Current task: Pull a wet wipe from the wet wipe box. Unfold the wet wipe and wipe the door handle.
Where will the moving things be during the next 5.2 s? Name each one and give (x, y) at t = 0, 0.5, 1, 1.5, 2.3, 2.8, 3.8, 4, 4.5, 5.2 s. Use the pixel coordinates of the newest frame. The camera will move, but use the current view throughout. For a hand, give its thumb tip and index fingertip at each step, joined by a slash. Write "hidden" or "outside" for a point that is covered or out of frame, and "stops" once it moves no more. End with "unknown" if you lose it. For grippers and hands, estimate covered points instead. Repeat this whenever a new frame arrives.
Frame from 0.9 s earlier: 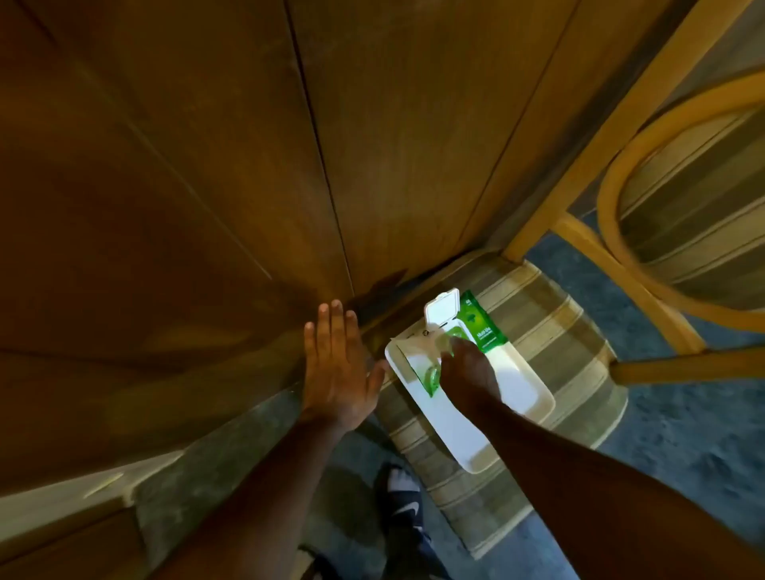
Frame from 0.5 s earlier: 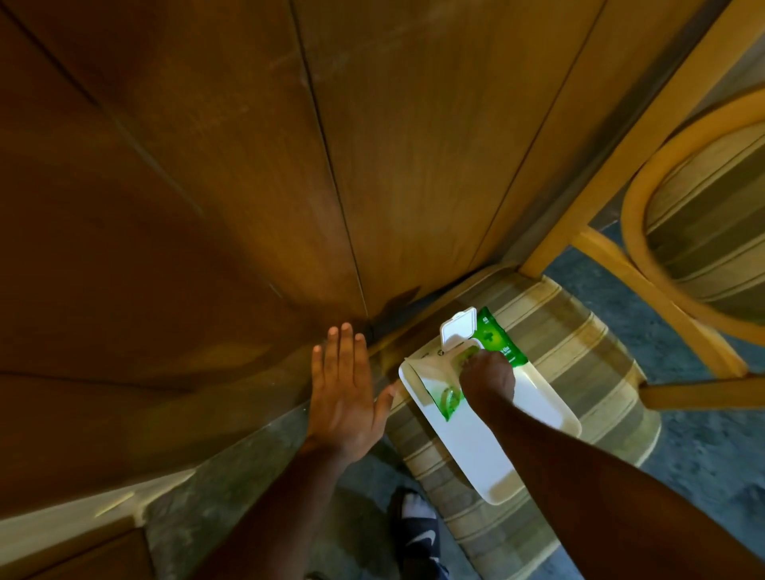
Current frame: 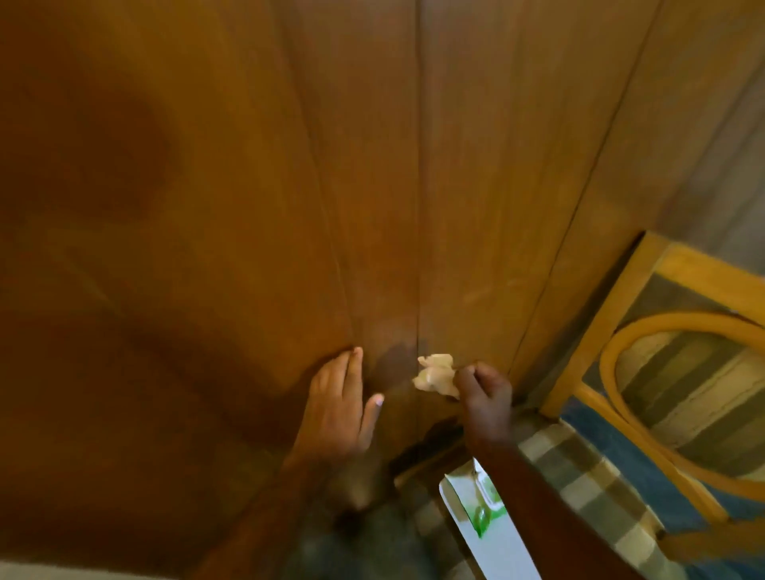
white wet wipe: (436, 374) outside outside outside outside outside outside outside outside outside
left hand: (376, 387)/(354, 350) outside outside outside unknown
right hand: (449, 367)/(448, 379) (20, 103)/outside (105, 56)/(81, 25) outside outside outside outside outside outside outside

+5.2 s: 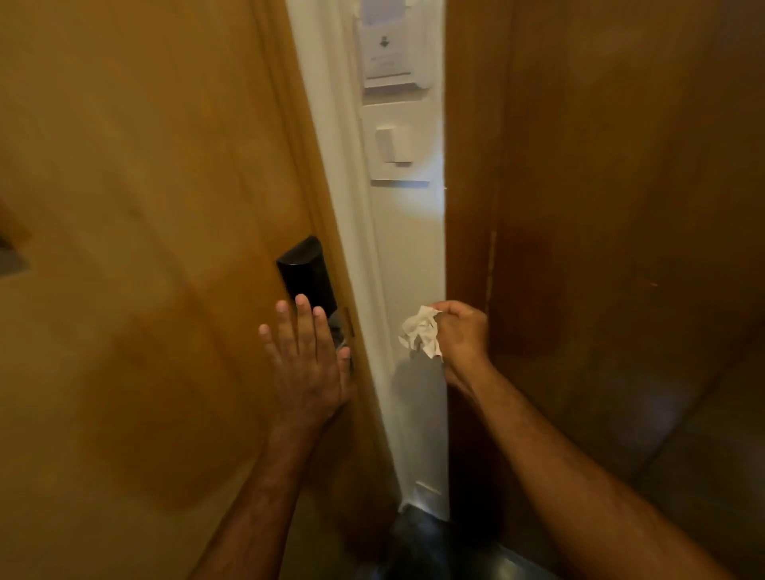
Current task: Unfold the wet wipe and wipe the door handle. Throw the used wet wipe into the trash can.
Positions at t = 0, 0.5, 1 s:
white wet wipe: (422, 331) outside outside
left hand: (349, 341)/(318, 301) (725, 486)/(692, 427) outside
right hand: (440, 327)/(431, 313) outside outside

